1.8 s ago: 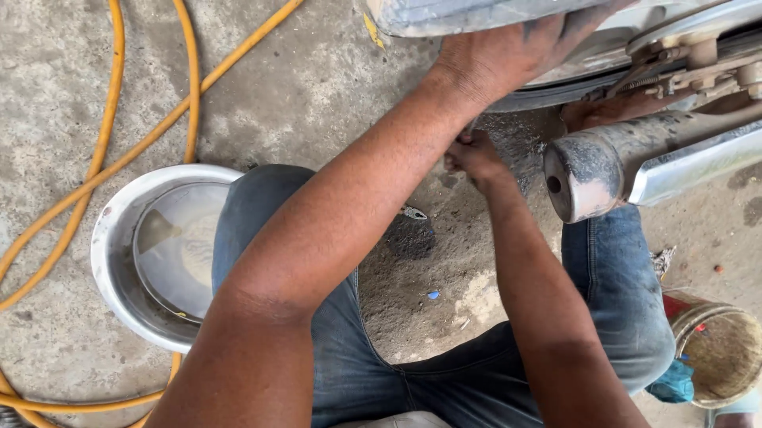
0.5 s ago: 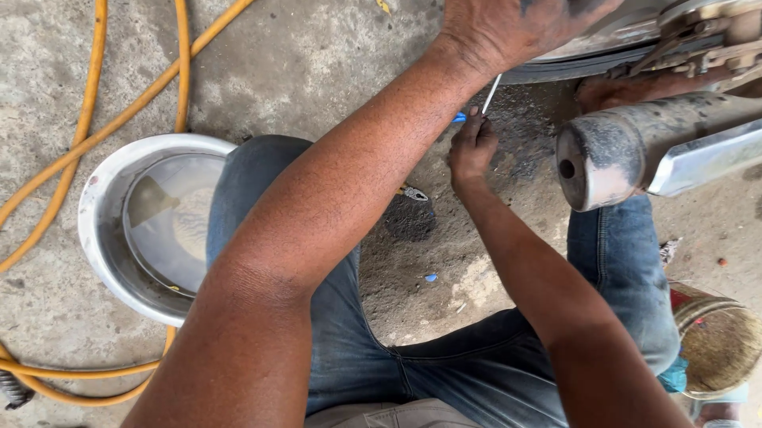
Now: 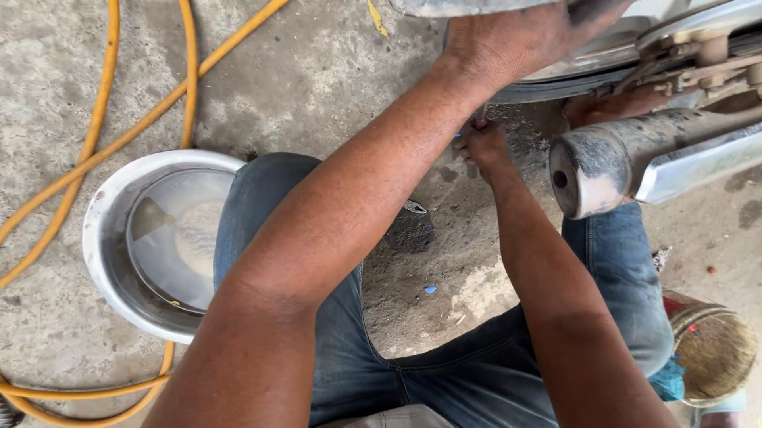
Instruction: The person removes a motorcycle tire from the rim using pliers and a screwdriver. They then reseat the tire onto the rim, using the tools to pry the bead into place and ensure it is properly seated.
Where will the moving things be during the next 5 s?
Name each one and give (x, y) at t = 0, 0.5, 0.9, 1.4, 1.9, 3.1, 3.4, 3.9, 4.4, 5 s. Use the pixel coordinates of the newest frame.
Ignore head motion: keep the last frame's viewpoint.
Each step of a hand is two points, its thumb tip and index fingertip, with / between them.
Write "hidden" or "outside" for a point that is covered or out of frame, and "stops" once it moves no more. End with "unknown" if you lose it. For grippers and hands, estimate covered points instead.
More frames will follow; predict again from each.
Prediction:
red-handled screwdriver: (481, 115) (494, 166) (516, 247) outside outside (754, 179) (755, 143) (705, 63) (626, 90) (468, 200)
motorcycle rear wheel with tire: (589, 53) (653, 57) (723, 60) (718, 75) (718, 65) (675, 86) (695, 64) (716, 59) (674, 51) (687, 83)
right hand: (453, 122)/(454, 132) (431, 165)/(436, 155) (536, 282)/(540, 272) outside outside (739, 210)/(754, 211) (757, 176)/outside (735, 79)/(721, 62) (585, 140)/(600, 109) (460, 227)/(460, 224)

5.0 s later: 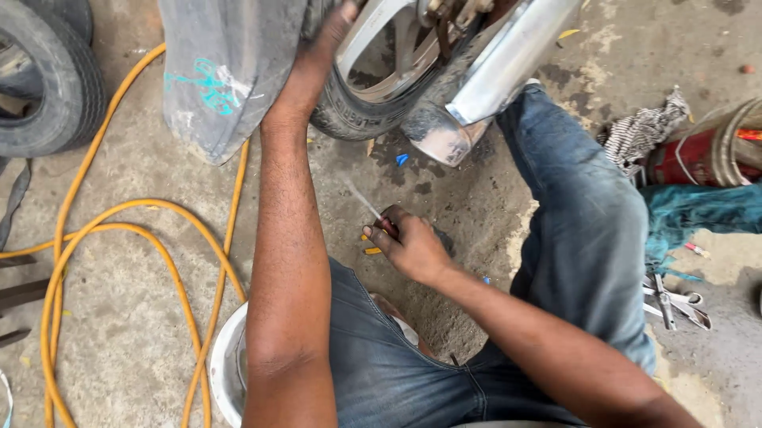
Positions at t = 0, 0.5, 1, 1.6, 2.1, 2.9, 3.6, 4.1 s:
red-handled screwdriver: (371, 209) (398, 9) (396, 54) (353, 123) (341, 184) (393, 57) (356, 104) (357, 127)
motorcycle rear wheel with tire: (391, 45) (389, 5) (402, 20) (411, 18) (376, 28) (392, 43) (380, 46) (392, 58)
left hand: (350, 20)/outside (358, 26)/(302, 8) (363, 21)/(313, 15) (364, 31)/(327, 27) (322, 40)/(293, 57) (364, 20)/(356, 16) (350, 38)/(331, 21) (355, 41)/(338, 31)
right hand: (378, 232)/(385, 228) (429, 7)/(428, 0) (413, 58)/(410, 49) (340, 162)/(338, 149) (351, 214)/(356, 201) (413, 50)/(405, 44) (382, 109)/(375, 105) (380, 140)/(369, 127)

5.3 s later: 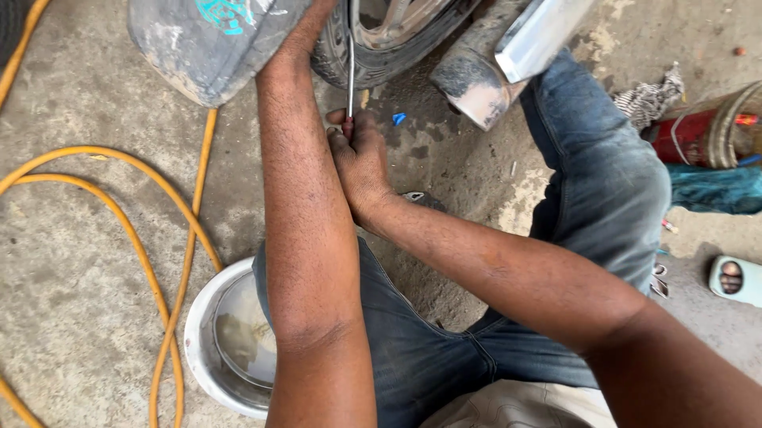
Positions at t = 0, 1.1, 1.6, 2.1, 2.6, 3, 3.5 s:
red-handled screwdriver: (350, 89) outside outside outside (363, 9) (362, 46) (330, 164)
motorcycle rear wheel with tire: (387, 24) outside outside outside outside outside outside
right hand: (338, 132)/(332, 126) outside outside outside (365, 62)/(361, 40) (335, 93)/(324, 99) (355, 197)/(352, 202)

